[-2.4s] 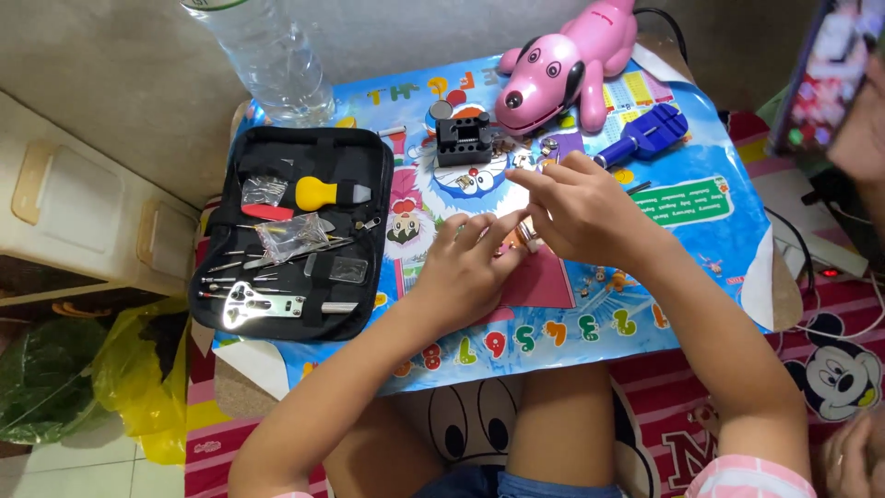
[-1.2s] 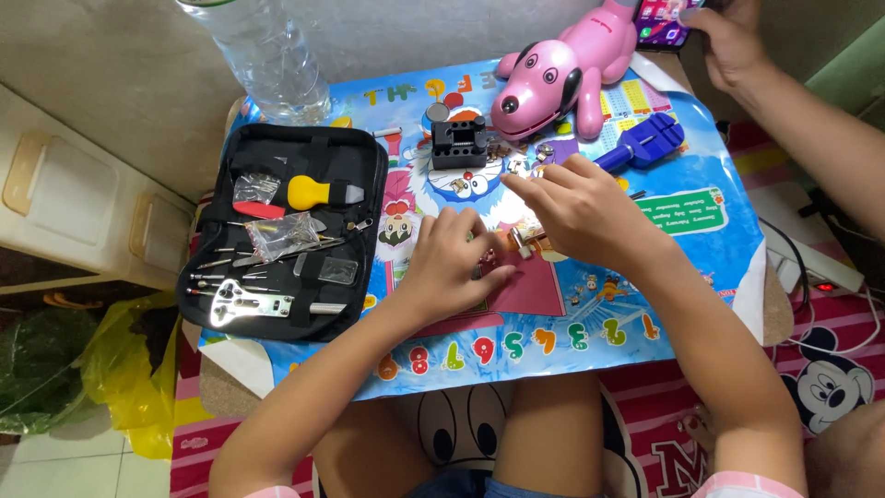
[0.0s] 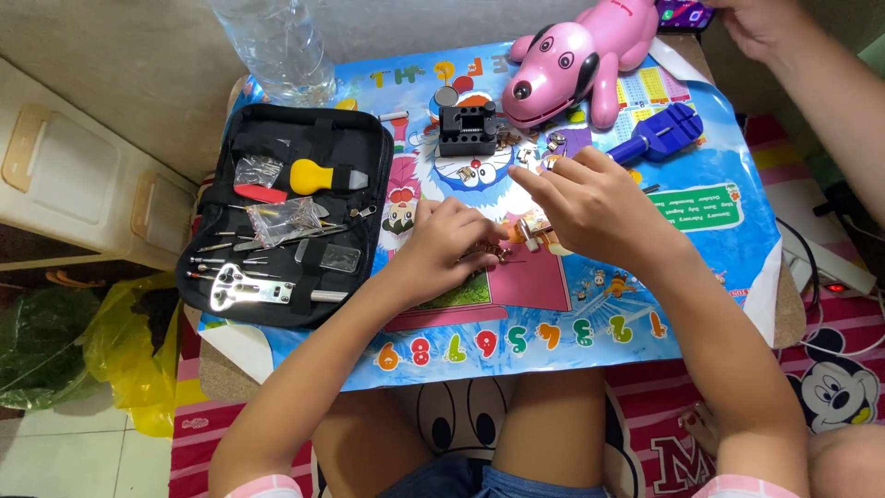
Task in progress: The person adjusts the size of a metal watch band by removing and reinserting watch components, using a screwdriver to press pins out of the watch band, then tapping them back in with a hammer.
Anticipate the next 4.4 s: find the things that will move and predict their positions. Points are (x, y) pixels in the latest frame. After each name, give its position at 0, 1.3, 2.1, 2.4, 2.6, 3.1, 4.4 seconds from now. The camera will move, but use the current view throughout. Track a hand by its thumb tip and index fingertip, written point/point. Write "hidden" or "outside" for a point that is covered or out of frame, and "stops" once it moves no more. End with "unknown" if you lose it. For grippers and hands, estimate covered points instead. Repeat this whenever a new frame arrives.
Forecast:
metal watch band: (495, 252) (497, 248) (493, 249) (493, 249) (489, 235) (486, 236) (479, 231)
left hand: (502, 260)/(499, 240) (495, 256)/(498, 241) (493, 254)/(496, 245) (493, 254)/(497, 245) (493, 242)/(494, 232) (488, 235)/(491, 224) (489, 243)/(492, 228)
right hand: (542, 186)/(511, 167) (562, 207)/(562, 188) (558, 202)/(559, 171) (553, 197)/(554, 184) (525, 247)/(524, 233) (505, 249)/(500, 240) (508, 233)/(506, 226)

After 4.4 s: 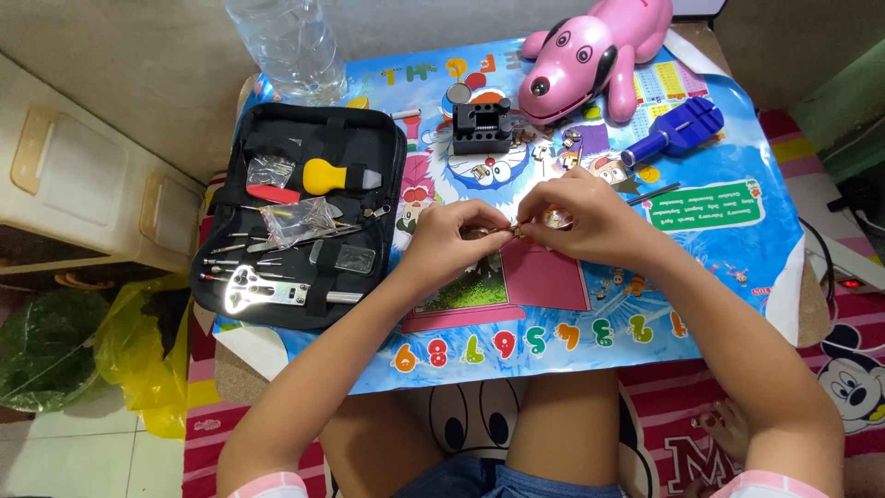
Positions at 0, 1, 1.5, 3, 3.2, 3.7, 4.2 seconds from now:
left hand: (505, 241)/(508, 226) (505, 242)/(502, 220) (502, 240)/(481, 225) (506, 242)/(472, 232) (506, 240)/(472, 230) (506, 239)/(468, 235) (503, 240)/(465, 237)
right hand: (525, 231)/(524, 224) (518, 233)/(520, 230) (519, 236)/(517, 229) (576, 161)/(576, 163) (591, 173)/(574, 162) (580, 178)/(565, 163) (576, 183)/(575, 173)

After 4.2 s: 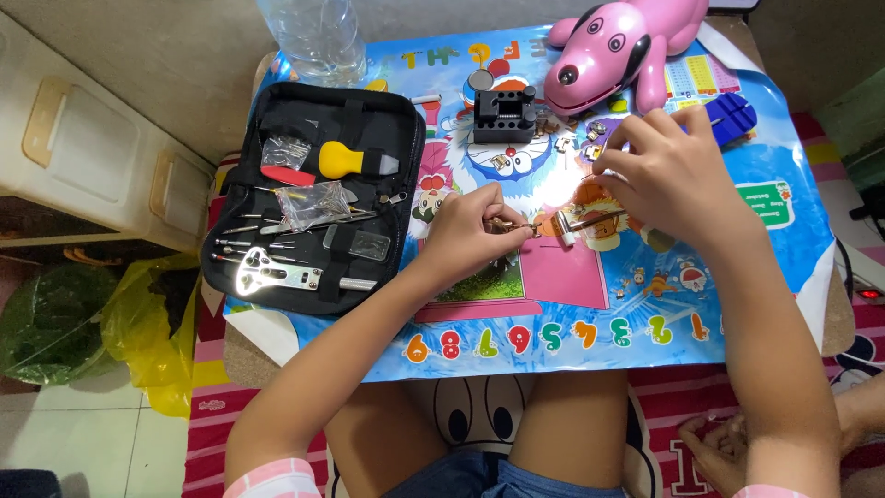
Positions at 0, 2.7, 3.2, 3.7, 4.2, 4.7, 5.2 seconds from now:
right hand: (600, 178)/(600, 168) (547, 286)/(541, 281) (576, 146)/(561, 152) (558, 165)/(545, 176) (538, 180)/(530, 190) (539, 191)/(525, 197) (537, 192)/(527, 204)

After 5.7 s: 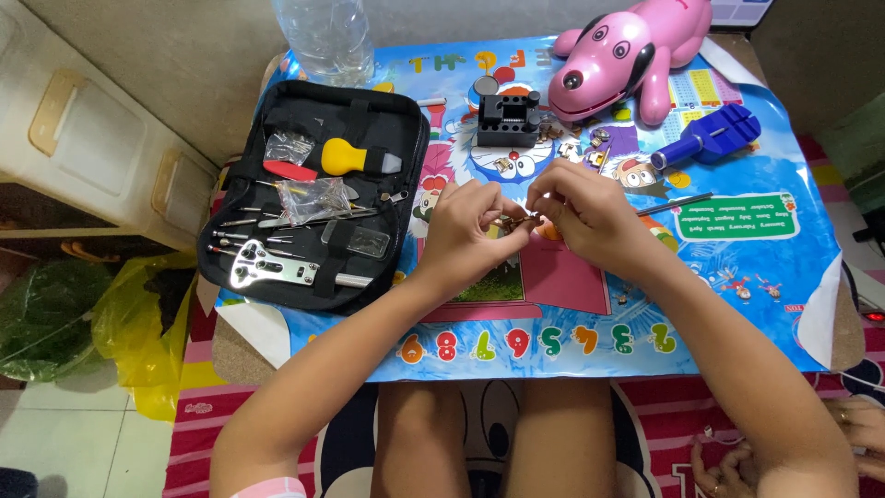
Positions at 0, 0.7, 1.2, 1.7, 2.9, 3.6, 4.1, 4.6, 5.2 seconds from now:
small watchmaker's hammer: (647, 210) (647, 210) (647, 210) (647, 210) (647, 210) (626, 220) (595, 181) (581, 214) (575, 223)
left hand: (530, 221)/(487, 232) (531, 220)/(486, 230) (524, 211)/(474, 217) (529, 209)/(480, 217) (520, 213)/(477, 220) (510, 218)/(493, 215) (512, 225)/(495, 224) stops
right hand: (534, 190)/(527, 201) (531, 203)/(527, 210) (529, 212)/(512, 196) (531, 213)/(518, 197) (527, 212)/(529, 202) (646, 229)/(644, 200) (616, 183)/(624, 170) (609, 209)/(599, 210) (598, 214)/(597, 227)

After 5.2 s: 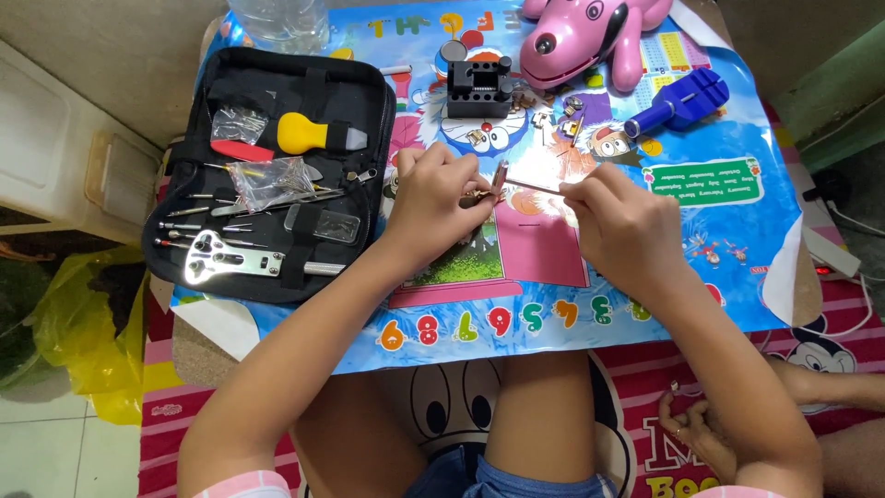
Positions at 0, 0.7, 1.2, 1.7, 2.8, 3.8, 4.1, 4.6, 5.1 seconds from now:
small watchmaker's hammer: (556, 192) (562, 196) (571, 186) (577, 165) (554, 199) (553, 202) (552, 199) (550, 201) (551, 194)
right hand: (575, 183)/(574, 197) (576, 189)/(571, 205) (585, 184)/(577, 197) (600, 188)/(591, 180) (586, 201)/(570, 192) (593, 210)/(565, 193) (589, 203)/(567, 190) stops

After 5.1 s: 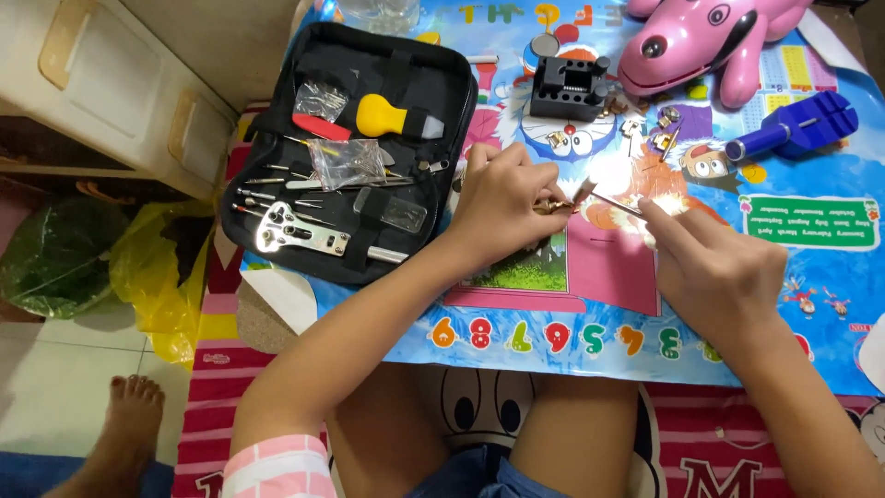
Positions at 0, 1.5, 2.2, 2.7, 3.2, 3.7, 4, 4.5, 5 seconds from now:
metal watch band: (552, 205) (585, 216) (594, 235) (589, 230) (588, 234) (590, 232) (584, 235) (529, 155) (531, 140)
small watchmaker's hammer: (636, 213) (673, 205) stops
left hand: (565, 215)/(549, 208) (584, 225)/(537, 205) (601, 243)/(543, 226) (592, 237)/(542, 224) (588, 238)/(544, 223) (588, 233)/(551, 217) (580, 233)/(543, 213) (538, 142)/(490, 149) (522, 145)/(483, 146)
right hand: (682, 229)/(654, 205) (604, 240)/(604, 205) (609, 243)/(598, 244) (611, 235)/(599, 236) (611, 232)/(596, 236) (611, 222)/(599, 240) (601, 233)/(599, 251) (609, 217)/(603, 225) (629, 209)/(632, 207)

